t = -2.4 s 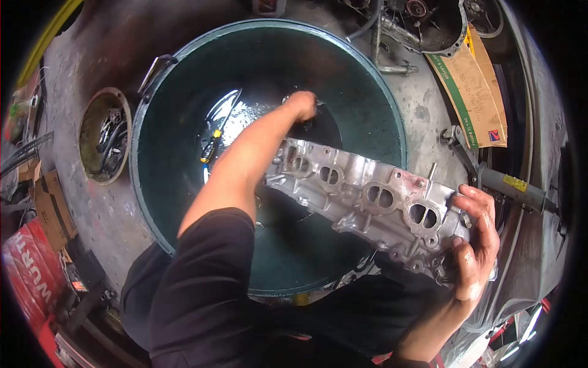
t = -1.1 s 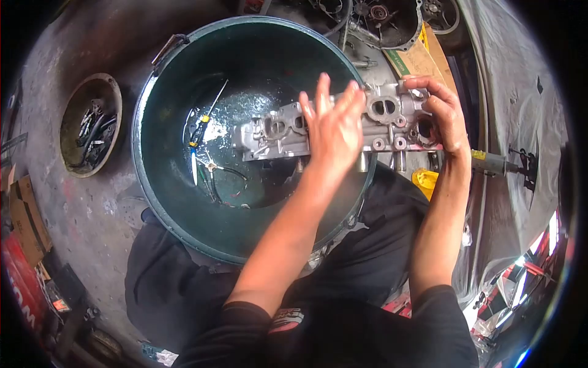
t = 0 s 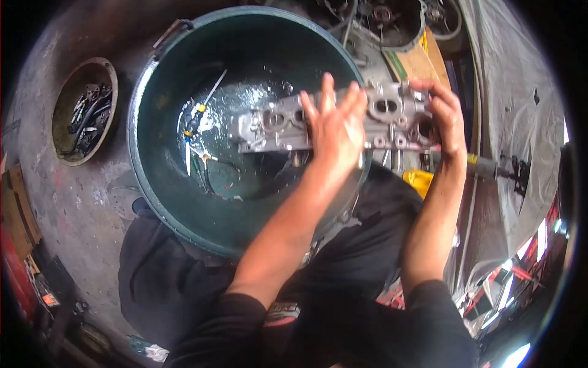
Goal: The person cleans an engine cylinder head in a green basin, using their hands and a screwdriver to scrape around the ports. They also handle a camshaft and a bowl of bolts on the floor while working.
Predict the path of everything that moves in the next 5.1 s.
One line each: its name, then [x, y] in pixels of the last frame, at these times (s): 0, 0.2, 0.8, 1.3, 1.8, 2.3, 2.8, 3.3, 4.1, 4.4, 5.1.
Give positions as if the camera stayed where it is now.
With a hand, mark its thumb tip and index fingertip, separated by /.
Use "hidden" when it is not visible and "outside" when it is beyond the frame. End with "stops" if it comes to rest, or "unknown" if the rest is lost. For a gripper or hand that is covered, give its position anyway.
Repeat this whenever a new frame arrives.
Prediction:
left hand: [354, 115]/[365, 96] [359, 121]/[373, 103] [359, 123]/[370, 100] [359, 126]/[370, 103] [363, 125]/[377, 104] [362, 128]/[372, 106] [363, 135]/[369, 115] [361, 138]/[373, 115] [362, 128]/[376, 103] [362, 126]/[376, 104] [357, 131]/[370, 111]
right hand: [433, 106]/[413, 88] [432, 110]/[413, 92] [432, 110]/[415, 93] [434, 116]/[417, 98] [434, 110]/[416, 92] [433, 114]/[416, 97] [434, 112]/[416, 94] [435, 116]/[418, 99] [434, 111]/[418, 93] stops

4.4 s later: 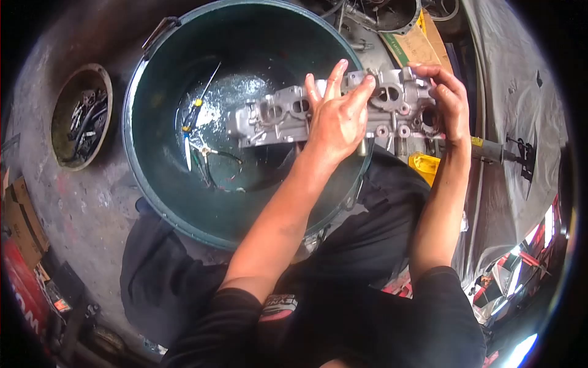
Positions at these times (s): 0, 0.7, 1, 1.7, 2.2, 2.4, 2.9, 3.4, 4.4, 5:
aluminium engine cylinder head: [338, 110] [342, 112] [345, 107] [340, 108] [335, 109] [329, 111] [327, 113] [326, 114] [360, 110] [352, 119]
small dark abrasive pad: hidden hidden hidden hidden hidden hidden [221, 79] hidden hidden [343, 115]
left hand: [359, 108]/[372, 85] [355, 114]/[367, 92] [327, 102]/[324, 74] [345, 111]/[346, 79] [359, 115]/[359, 85] [364, 130]/[369, 102] [221, 83]/[209, 71] [436, 90]/[430, 85] [280, 76]/[282, 70] [342, 123]/[339, 114]
right hand: [435, 89]/[416, 71] [437, 92]/[418, 73] [435, 88]/[414, 71] [434, 86]/[416, 68] [435, 85]/[415, 67] [436, 84]/[416, 67] [427, 81]/[415, 68] [452, 82]/[433, 74] [433, 96]/[420, 80] [434, 80]/[417, 67]

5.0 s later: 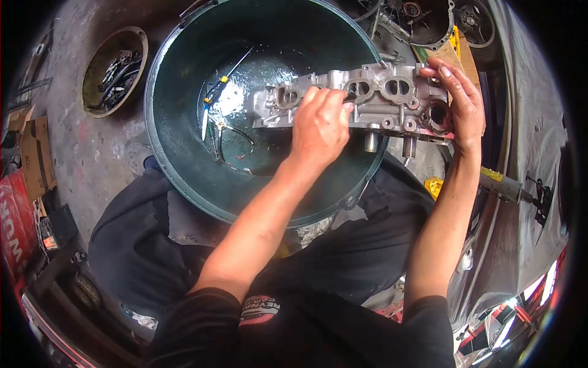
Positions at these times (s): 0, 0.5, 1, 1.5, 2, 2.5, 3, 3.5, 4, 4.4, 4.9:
aluminium engine cylinder head: [358, 103] [374, 107] [379, 116] [373, 113] [378, 112] [374, 113] [372, 112] [376, 117] [398, 119] [432, 130] [434, 150]
small dark abrasive pad: [349, 97] [353, 101] [357, 106] [360, 110] hidden hidden hidden [364, 119] [363, 112] [366, 109] [364, 120]
left hand: [347, 104]/[345, 95] [359, 109]/[365, 101] [358, 118]/[362, 113] [357, 119]/[360, 109] [362, 118]/[369, 110] [366, 118]/[371, 110] [366, 114]/[367, 109] [354, 116]/[353, 112] [363, 114]/[357, 113] [367, 109]/[360, 113] [368, 108]/[368, 111]
right hand: [443, 69]/[429, 59] [445, 80]/[431, 70] [445, 87]/[433, 77] [444, 84]/[432, 74] [445, 86]/[434, 77] [445, 85]/[434, 75] [445, 87]/[435, 76] [446, 88]/[435, 78] [444, 90]/[433, 78] [455, 99]/[442, 89] [463, 104]/[448, 98]

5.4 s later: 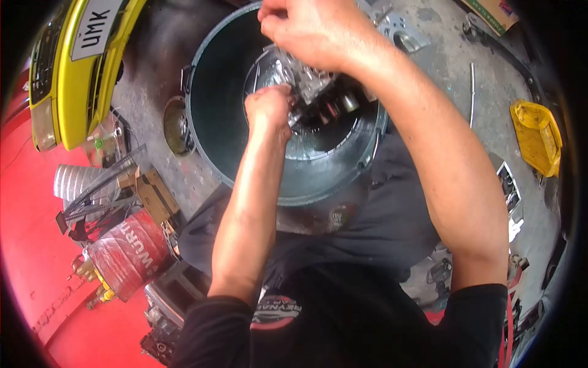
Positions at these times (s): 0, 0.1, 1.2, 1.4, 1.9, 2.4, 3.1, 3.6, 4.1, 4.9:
aluminium engine cylinder head: [316, 79] [316, 79] [262, 80] [266, 80] [269, 80] [267, 80] [271, 80] [271, 85] [269, 85] [264, 82]
small dark abrasive pad: [293, 93] [294, 88] [283, 87] [278, 80] [278, 81] [271, 76] [272, 79] [272, 81] [276, 83] hidden
left hand: [289, 87]/[289, 88] [287, 82]/[290, 85] [285, 96]/[277, 86] [283, 94]/[275, 83] [282, 90]/[274, 82] [274, 87]/[269, 79] [274, 85]/[271, 79] [274, 86]/[272, 81] [268, 86]/[269, 85] [273, 62]/[274, 58]
right hand: [272, 21]/[276, 26] [271, 16]/[275, 23] [262, 16]/[263, 15] [268, 13]/[271, 8] [264, 12]/[269, 7] [263, 17]/[265, 13] [259, 12]/[262, 9] [264, 12]/[266, 9] [268, 14]/[271, 9] [272, 16]/[276, 11]

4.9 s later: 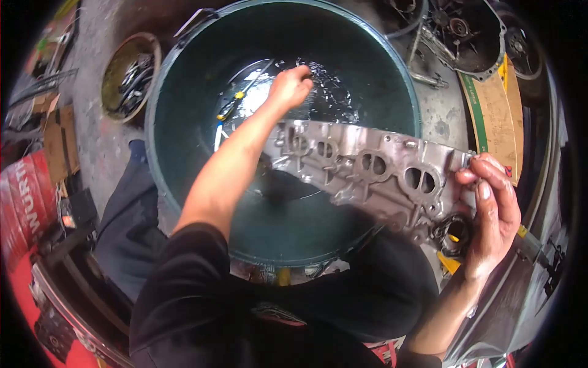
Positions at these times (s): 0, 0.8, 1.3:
yellow and black screwdriver: [240, 95] [253, 84] [344, 241]
left hand: [305, 83]/[306, 77] [247, 91]/[246, 88] [340, 241]/[336, 242]
right hand: [481, 186]/[474, 163] [481, 170]/[477, 145] [477, 176]/[472, 149]

